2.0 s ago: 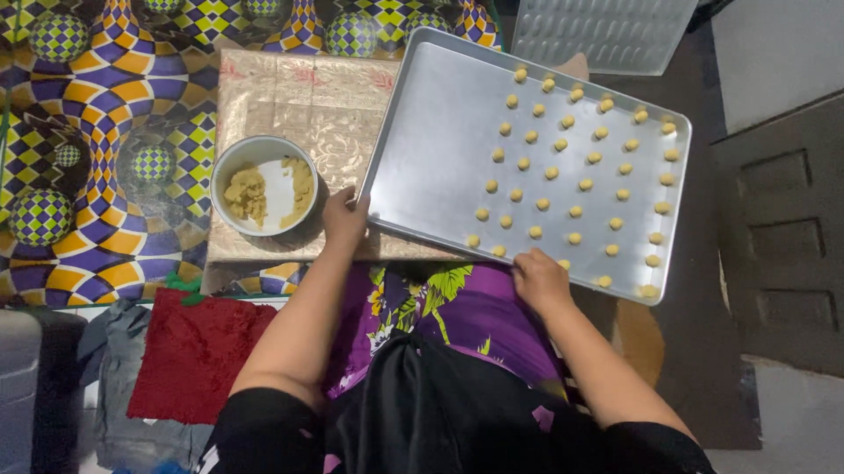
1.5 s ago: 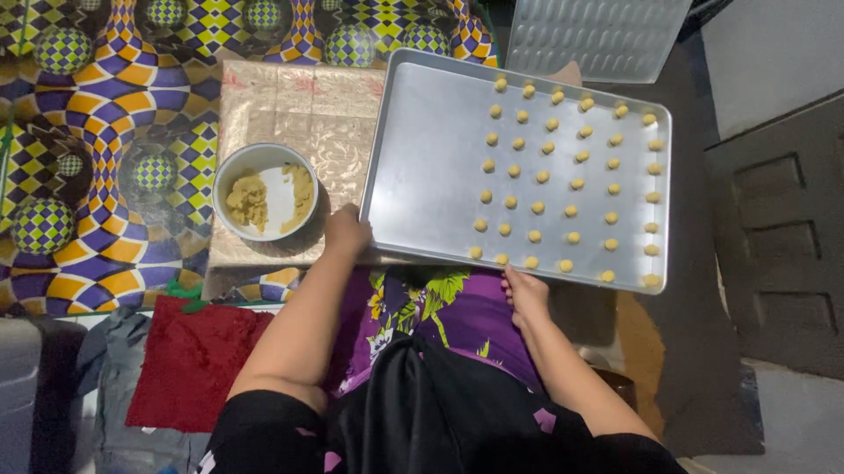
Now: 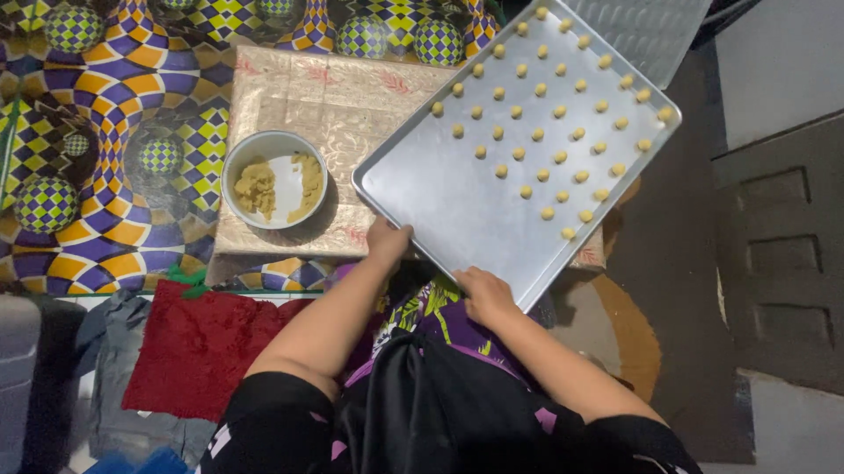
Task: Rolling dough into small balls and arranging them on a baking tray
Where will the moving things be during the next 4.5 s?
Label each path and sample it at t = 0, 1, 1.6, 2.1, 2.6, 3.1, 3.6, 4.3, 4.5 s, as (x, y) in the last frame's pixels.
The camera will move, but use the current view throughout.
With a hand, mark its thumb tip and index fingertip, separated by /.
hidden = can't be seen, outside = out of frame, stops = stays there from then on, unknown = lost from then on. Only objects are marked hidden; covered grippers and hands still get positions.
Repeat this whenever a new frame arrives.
large metal baking tray: (518, 150) (495, 137) (460, 141) (458, 135) (444, 141) stops
round white bowl: (274, 179) (274, 179) (274, 179) (297, 187) (412, 225) (417, 229) stops
crumbly mass of yellow dough: (260, 188) (260, 188) (260, 188) (286, 189) (410, 234) (407, 226) (406, 247) (408, 251) (416, 250)
left hand: (416, 234)/(404, 232) (377, 232)/(368, 227) (313, 205)/(315, 228) (297, 226)/(285, 231) (377, 239)/(365, 239) (379, 244)/(367, 231) (378, 241)/(369, 230) stops
right hand: (469, 303)/(457, 278) (574, 239)/(580, 245) (550, 231)/(562, 232) (538, 240)/(548, 233) (436, 238)/(439, 221) (392, 224)/(420, 199) (405, 247)/(408, 227) (421, 255)/(416, 251) (423, 224)/(418, 217)

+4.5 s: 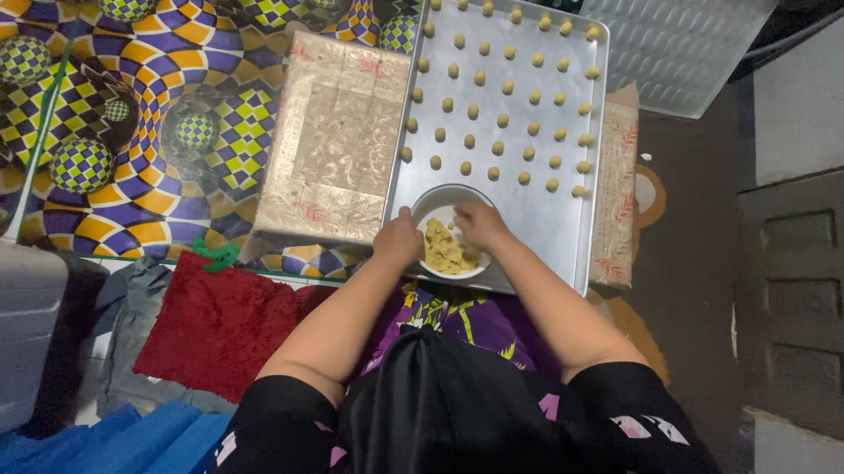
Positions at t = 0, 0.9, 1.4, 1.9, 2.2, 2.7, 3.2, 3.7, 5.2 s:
round white bowl: (454, 230) (455, 241) (459, 236) (456, 235) (443, 228) (441, 228) (438, 228) (452, 226) (428, 231)
crumbly mass of yellow dough: (447, 249) (440, 269) (439, 260) (465, 257) (450, 258) (444, 269) (431, 276) (433, 287) (433, 287)
left hand: (414, 232)/(407, 222) (414, 235)/(411, 230) (418, 240)/(411, 231) (424, 244)/(410, 229) (413, 247)/(394, 230) (424, 225)/(413, 201) (436, 228)/(430, 216) (435, 225)/(428, 216) (430, 200)/(484, 213)
right hand: (457, 224)/(453, 216) (456, 281)/(449, 271) (444, 276)/(448, 259) (485, 230)/(471, 229) (451, 252)/(457, 230) (451, 255)/(443, 243) (448, 254)/(444, 249) (469, 236)/(463, 230) (446, 257)/(483, 207)

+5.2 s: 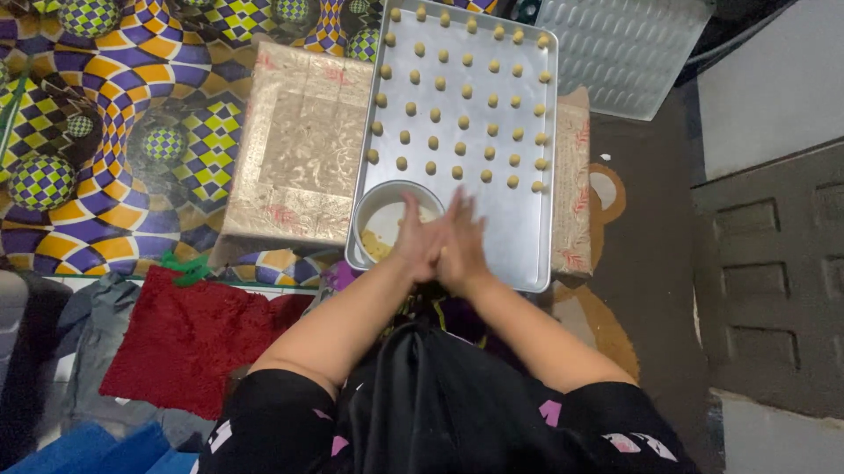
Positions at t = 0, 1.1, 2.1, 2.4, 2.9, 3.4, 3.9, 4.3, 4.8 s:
left hand: (402, 193)/(454, 204) (419, 201)/(464, 185) (412, 203)/(469, 220) (414, 207)/(474, 230) (411, 204)/(465, 231) (422, 210)/(480, 233) (418, 212)/(475, 231) (421, 236)/(455, 213) (412, 211)/(463, 216)
right hand: (420, 247)/(451, 198) (416, 262)/(457, 200) (408, 303)/(432, 231) (408, 283)/(436, 211) (419, 291)/(439, 223) (444, 249)/(478, 192) (418, 271)/(453, 211) (409, 288)/(441, 216) (408, 299)/(428, 229)

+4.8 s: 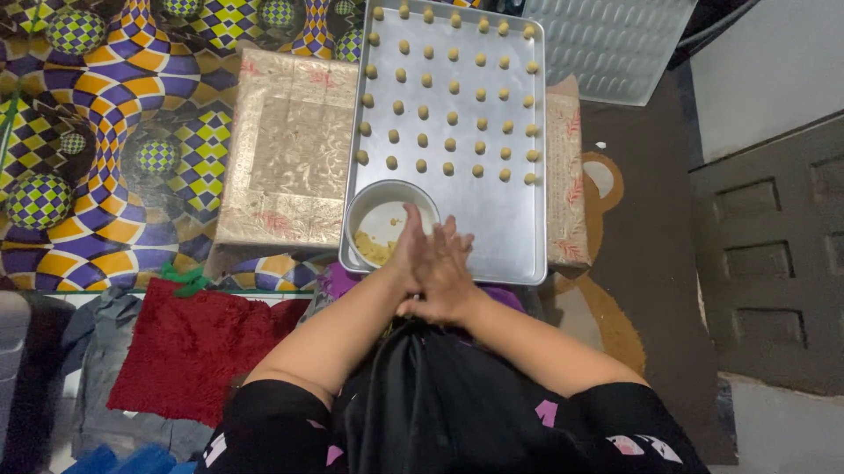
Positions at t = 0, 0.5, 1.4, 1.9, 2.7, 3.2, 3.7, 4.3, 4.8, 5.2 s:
left hand: (401, 212)/(452, 214) (403, 200)/(471, 225) (411, 203)/(474, 228) (420, 213)/(450, 195) (419, 210)/(472, 233) (398, 261)/(431, 214) (395, 205)/(446, 214) (410, 207)/(466, 225) stops
right hand: (400, 301)/(416, 229) (421, 266)/(446, 204) (428, 241)/(459, 187) (405, 284)/(428, 210) (419, 256)/(441, 197) (414, 283)/(428, 228) (413, 292)/(427, 225) (434, 243)/(460, 194) (417, 254)/(442, 199) (414, 256)/(437, 202)

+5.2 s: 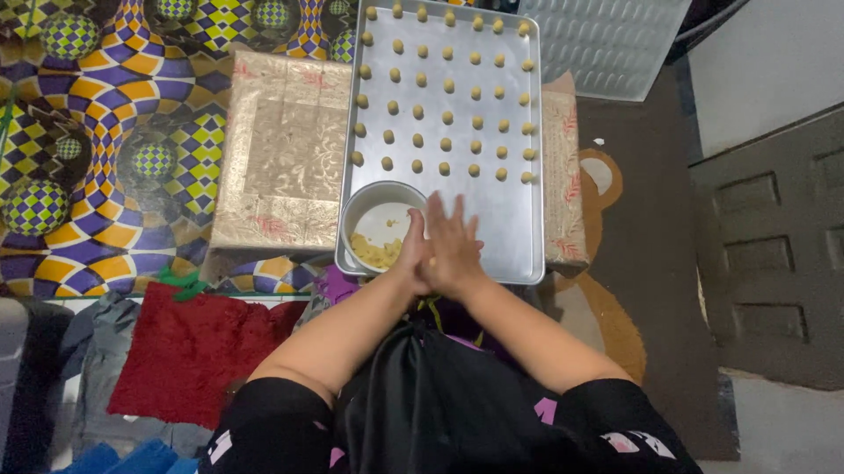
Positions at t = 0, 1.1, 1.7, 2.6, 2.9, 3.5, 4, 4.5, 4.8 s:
small yellow dough ball: (431, 262) hidden hidden hidden hidden (448, 253) hidden hidden hidden
left hand: (404, 208)/(464, 224) (406, 211)/(466, 235) (398, 258)/(429, 220) (401, 206)/(448, 213) (409, 209)/(457, 219) (398, 210)/(458, 214) (413, 213)/(462, 230) (411, 209)/(451, 213) (411, 212)/(464, 222)
right hand: (411, 258)/(433, 203) (429, 244)/(451, 194) (408, 281)/(429, 217) (415, 289)/(427, 221) (402, 293)/(424, 222) (434, 259)/(450, 206) (424, 261)/(446, 205) (409, 291)/(417, 227) (422, 266)/(448, 207)

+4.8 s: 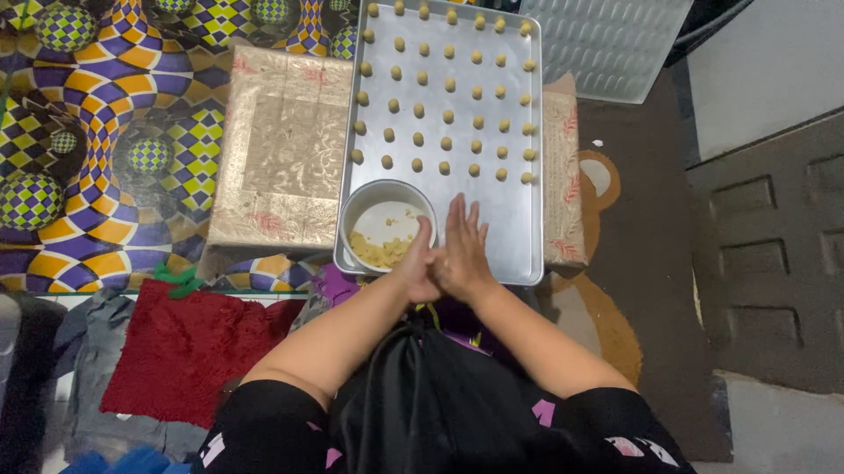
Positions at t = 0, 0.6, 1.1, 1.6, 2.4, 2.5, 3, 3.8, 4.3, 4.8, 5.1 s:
crumbly mass of yellow dough: (378, 252) (378, 252) (378, 252) (378, 252) (378, 252) (378, 252) (378, 252) (398, 243) (384, 254) stops
small yellow dough ball: hidden hidden hidden (447, 258) (460, 249) (497, 225) (533, 201) stops
left hand: (412, 210)/(465, 220) (404, 214)/(444, 223) (394, 208)/(448, 221) (399, 211)/(457, 217) (400, 202)/(442, 214) (406, 201)/(445, 216) (374, 194)/(410, 200) (358, 192)/(357, 184) (363, 203)/(356, 194) (370, 200)/(362, 194) (373, 202)/(365, 195)
right hand: (422, 264)/(449, 205) (398, 318)/(415, 233) (410, 299)/(423, 235) (431, 265)/(450, 208) (467, 254)/(459, 241) (493, 236)/(495, 221) (523, 204)/(530, 195) (488, 215)/(500, 193) (404, 259)/(403, 251) (409, 249)/(401, 239) (406, 250)/(404, 240)

